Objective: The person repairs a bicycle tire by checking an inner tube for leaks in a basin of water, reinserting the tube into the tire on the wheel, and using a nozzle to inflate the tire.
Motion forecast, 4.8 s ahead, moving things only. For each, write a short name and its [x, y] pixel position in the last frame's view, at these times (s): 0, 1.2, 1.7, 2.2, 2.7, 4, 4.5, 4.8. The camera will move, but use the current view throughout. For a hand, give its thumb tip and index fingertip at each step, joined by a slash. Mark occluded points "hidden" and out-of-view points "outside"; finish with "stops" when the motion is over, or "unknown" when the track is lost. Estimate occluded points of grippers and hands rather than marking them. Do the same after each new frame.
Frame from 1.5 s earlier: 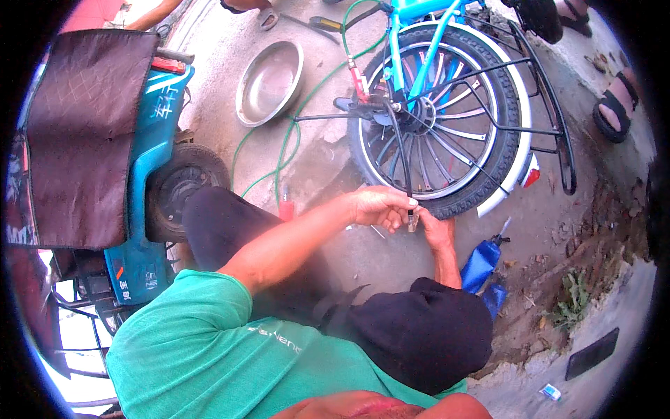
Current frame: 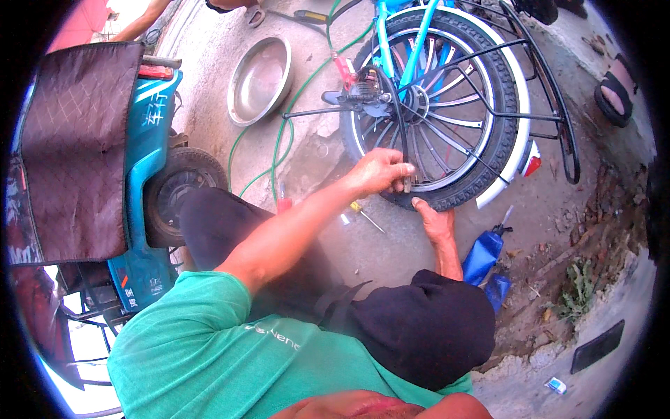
blue bicycle: [434, 75] [430, 77] [429, 78] [430, 76] [429, 78] [428, 78] [432, 54] [428, 60]
left hand: [412, 168]/[404, 178] [416, 155]/[404, 169] [416, 159]/[399, 175] [417, 161]/[402, 173] [414, 164]/[402, 176] [419, 164]/[409, 176] [360, 144]/[356, 145] [346, 59]/[336, 72]
right hand: [416, 200]/[422, 183] [414, 201]/[423, 183] [415, 201]/[427, 176] [416, 200]/[427, 178] [416, 199]/[425, 183] [417, 198]/[427, 181] [422, 199]/[442, 176] [419, 200]/[438, 180]

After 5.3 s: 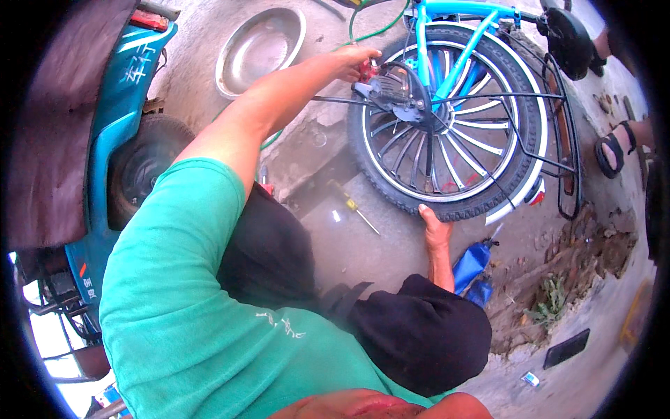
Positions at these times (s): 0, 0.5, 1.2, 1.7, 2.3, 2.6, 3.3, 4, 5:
right hand: [422, 207]/[435, 189] [420, 208]/[438, 188] [422, 208]/[440, 187] [422, 209]/[436, 191] [423, 209]/[441, 189] [422, 210]/[437, 191] [420, 210]/[440, 190] [438, 211]/[444, 191] [481, 195]/[471, 180]

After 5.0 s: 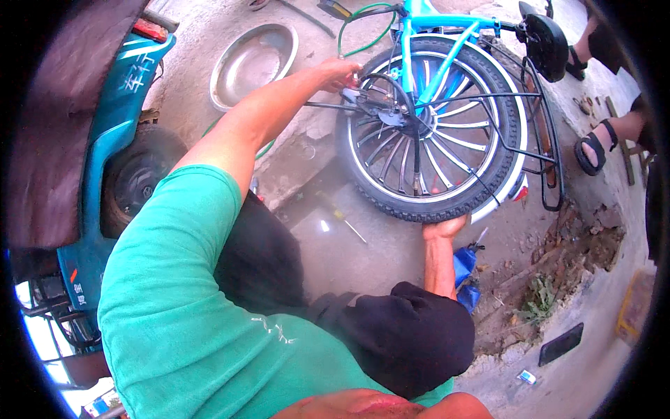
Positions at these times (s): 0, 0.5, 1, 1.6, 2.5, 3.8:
red tire inflator with gauge and green hose: [350, 82] [349, 78] [348, 78] [346, 78] [341, 80] [301, 90]
left hand: [360, 70]/[355, 79] [424, 139]/[409, 132] [423, 177]/[409, 186] [423, 172]/[411, 179] [397, 175]/[382, 183] [229, 99]/[257, 91]
right hand: [466, 198]/[455, 184] [470, 203]/[454, 187] [433, 206]/[430, 188] [430, 204]/[429, 187] [429, 205]/[427, 187] [428, 212]/[428, 193]

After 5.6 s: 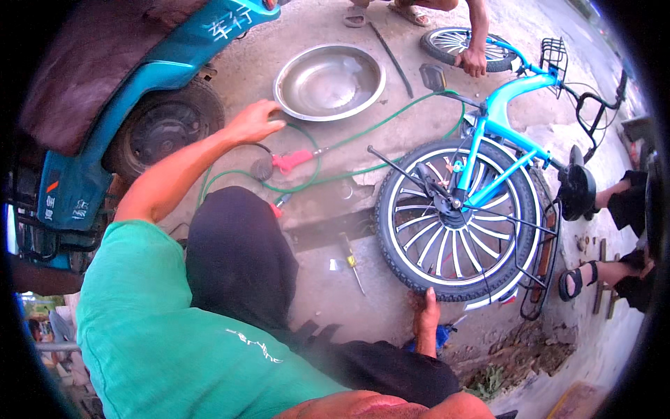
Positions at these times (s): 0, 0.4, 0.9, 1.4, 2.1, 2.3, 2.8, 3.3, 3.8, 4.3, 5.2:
blue bicycle: [492, 162] [489, 177] [489, 177] [489, 177] [489, 177] [486, 172] [488, 166] [492, 164] [491, 164] [491, 164] [498, 173]
red tire inflator with gauge and green hose: [291, 161] [291, 161] [291, 161] [291, 161] [291, 161] [291, 161] [305, 152] [321, 142] [338, 132] [368, 133] [302, 197]
left hand: [281, 124]/[279, 109] [405, 99]/[406, 81] [413, 350]/[424, 339] [395, 267]/[397, 257] [422, 185]/[422, 168] [406, 151]/[400, 142] [359, 154]/[356, 135] [362, 151]/[358, 147] [407, 67]/[408, 75] [396, 55]/[398, 62] [368, 179]/[361, 185]
right hand: [432, 290]/[426, 283] [408, 301]/[405, 297] [340, 318]/[336, 300] [420, 316]/[411, 302] [532, 307]/[517, 299] [533, 309]/[519, 299] [533, 306]/[524, 300] [534, 305]/[521, 299] [532, 303]/[521, 299] [534, 302]/[527, 303] [498, 285]/[492, 284]

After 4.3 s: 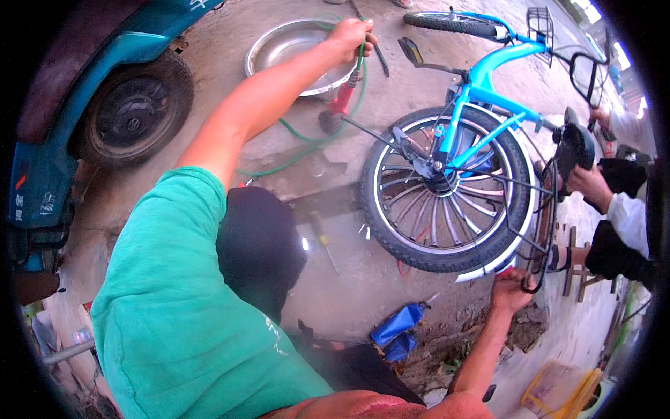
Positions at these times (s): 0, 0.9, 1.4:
red tire inflator with gauge and green hose: [341, 101] [272, 169] [279, 188]
left hand: [370, 22]/[372, 29] [341, 143]/[334, 152] [315, 183]/[305, 187]
right hand: [533, 278]/[525, 279] [491, 264]/[484, 263] [466, 254]/[463, 249]

